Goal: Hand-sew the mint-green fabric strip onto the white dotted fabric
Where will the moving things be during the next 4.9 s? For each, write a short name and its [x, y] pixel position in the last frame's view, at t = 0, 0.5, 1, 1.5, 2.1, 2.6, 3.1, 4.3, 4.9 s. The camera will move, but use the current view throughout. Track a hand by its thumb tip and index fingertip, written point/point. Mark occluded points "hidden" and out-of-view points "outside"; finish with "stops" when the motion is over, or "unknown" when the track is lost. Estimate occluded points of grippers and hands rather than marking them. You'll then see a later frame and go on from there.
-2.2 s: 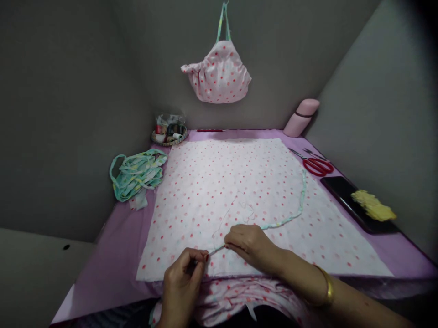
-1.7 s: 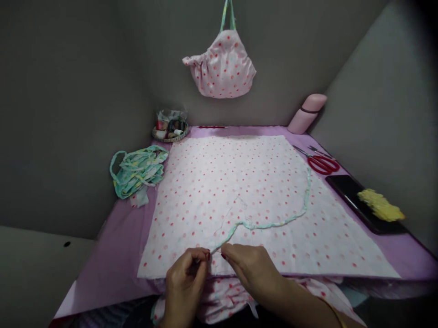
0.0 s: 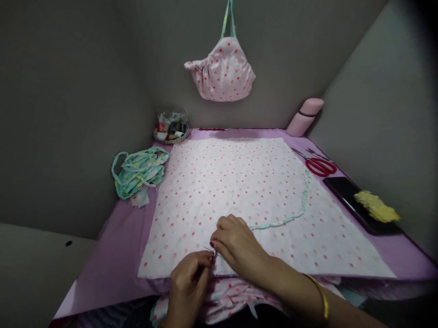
mint-green fabric strip: [255, 228] [253, 228] [253, 228] [227, 228] [230, 234] [253, 231] [253, 232] [247, 218] [250, 226]
sewing needle with thread: [209, 250] [207, 252] [316, 118] [227, 224] [229, 225] [266, 160] hidden [252, 218] [253, 213]
left hand: [206, 264]/[211, 271] [207, 266]/[212, 280] [205, 264]/[211, 276] [206, 264]/[210, 274] [205, 265]/[208, 275] [204, 265]/[208, 276] [205, 264]/[208, 276] [202, 260]/[207, 265] [208, 275]/[215, 270]
right hand: [214, 242]/[215, 249] [211, 249]/[210, 254] [303, 104]/[310, 114] [229, 227]/[223, 220] [231, 227]/[232, 232] [265, 158]/[267, 164] unknown

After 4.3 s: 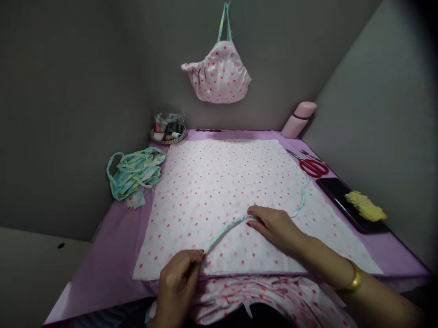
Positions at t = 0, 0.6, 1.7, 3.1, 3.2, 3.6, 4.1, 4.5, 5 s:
mint-green fabric strip: [243, 219] [245, 226] [246, 224] [246, 224] [245, 224] [232, 229] [246, 224] [220, 237] [243, 225]
sewing needle with thread: [247, 219] [248, 214] [212, 259] [207, 253] [204, 250] [213, 203] [252, 160] [224, 238] [238, 200]
left hand: [197, 260]/[202, 265] [203, 275]/[211, 270] [200, 263]/[207, 268] [202, 267]/[212, 272] [201, 266]/[211, 271] [201, 269]/[211, 275] stops
right hand: [251, 220]/[251, 219] [251, 217]/[247, 219] [221, 262]/[214, 268] [216, 252]/[206, 246] [216, 247]/[207, 244] [219, 199]/[218, 207] [257, 155]/[252, 169] [226, 243]/[223, 240] [240, 200]/[237, 204]

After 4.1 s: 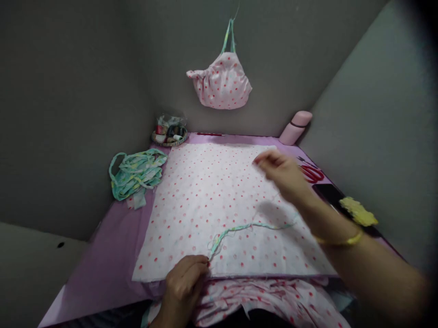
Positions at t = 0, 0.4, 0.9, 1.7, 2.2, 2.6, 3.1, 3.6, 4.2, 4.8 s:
mint-green fabric strip: [246, 226] [221, 239] [243, 226] [225, 236] [230, 236] [249, 224] stops
sewing needle with thread: [254, 163] [224, 240] [239, 202] [227, 236] [231, 232] hidden hidden hidden hidden hidden
left hand: [203, 268]/[210, 276] [203, 267]/[211, 275] [201, 267]/[209, 275] [202, 266]/[210, 274] [199, 266]/[207, 273] [198, 272]/[209, 273] [199, 266]/[200, 254] [196, 257]/[200, 253] [200, 263]/[207, 261] [205, 263]/[209, 259]
right hand: [258, 159]/[253, 173] [226, 244]/[223, 242] [241, 202]/[238, 206] [229, 234]/[228, 228] [235, 234]/[233, 234] [211, 259]/[211, 266] [212, 258]/[214, 267] [213, 258]/[214, 266] stops

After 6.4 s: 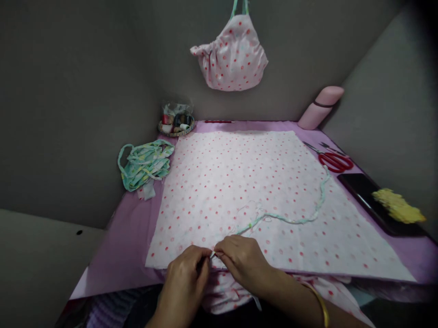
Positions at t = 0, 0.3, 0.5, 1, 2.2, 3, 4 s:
mint-green fabric strip: [258, 219] [258, 219] [259, 219] [258, 219] [257, 219] [268, 217] [256, 221]
sewing needle with thread: hidden hidden hidden hidden hidden [241, 232] [220, 258]
right hand: [219, 251]/[216, 255] [219, 251]/[216, 256] [219, 251]/[216, 256] [218, 251]/[216, 255] [217, 254]/[212, 258] [243, 230]/[241, 235] [229, 259]/[222, 266]

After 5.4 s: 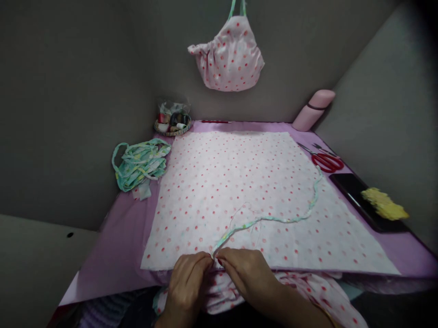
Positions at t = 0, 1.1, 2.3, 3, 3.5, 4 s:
mint-green fabric strip: [253, 221] [257, 221] [251, 227] [249, 220] [250, 219] [236, 219]
sewing needle with thread: [215, 258] [205, 238] hidden [218, 208] [243, 158] [227, 216]
left hand: [205, 270]/[211, 262] [201, 259]/[210, 254] [198, 238]/[203, 235] stops
right hand: [222, 260]/[217, 263] [225, 243]/[216, 242] unknown

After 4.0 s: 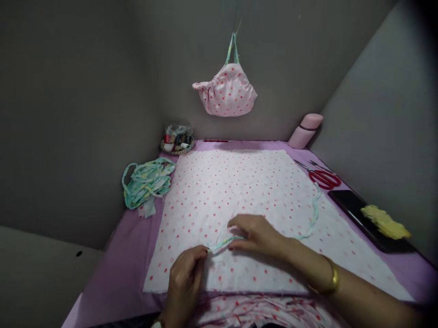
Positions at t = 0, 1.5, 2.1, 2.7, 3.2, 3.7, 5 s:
mint-green fabric strip: [238, 238] [253, 238] stops
sewing needle with thread: [229, 234] [213, 257] [213, 257] [213, 254] [203, 245] hidden [242, 177]
left hand: [200, 258]/[207, 256] [202, 263]/[207, 261] [202, 268]/[211, 266] [205, 267]/[213, 269] [205, 269]/[213, 272] stops
right hand: [231, 234]/[232, 226] [220, 259]/[215, 269] [219, 259]/[214, 265] [221, 261]/[209, 246] [205, 237]/[205, 242] unknown

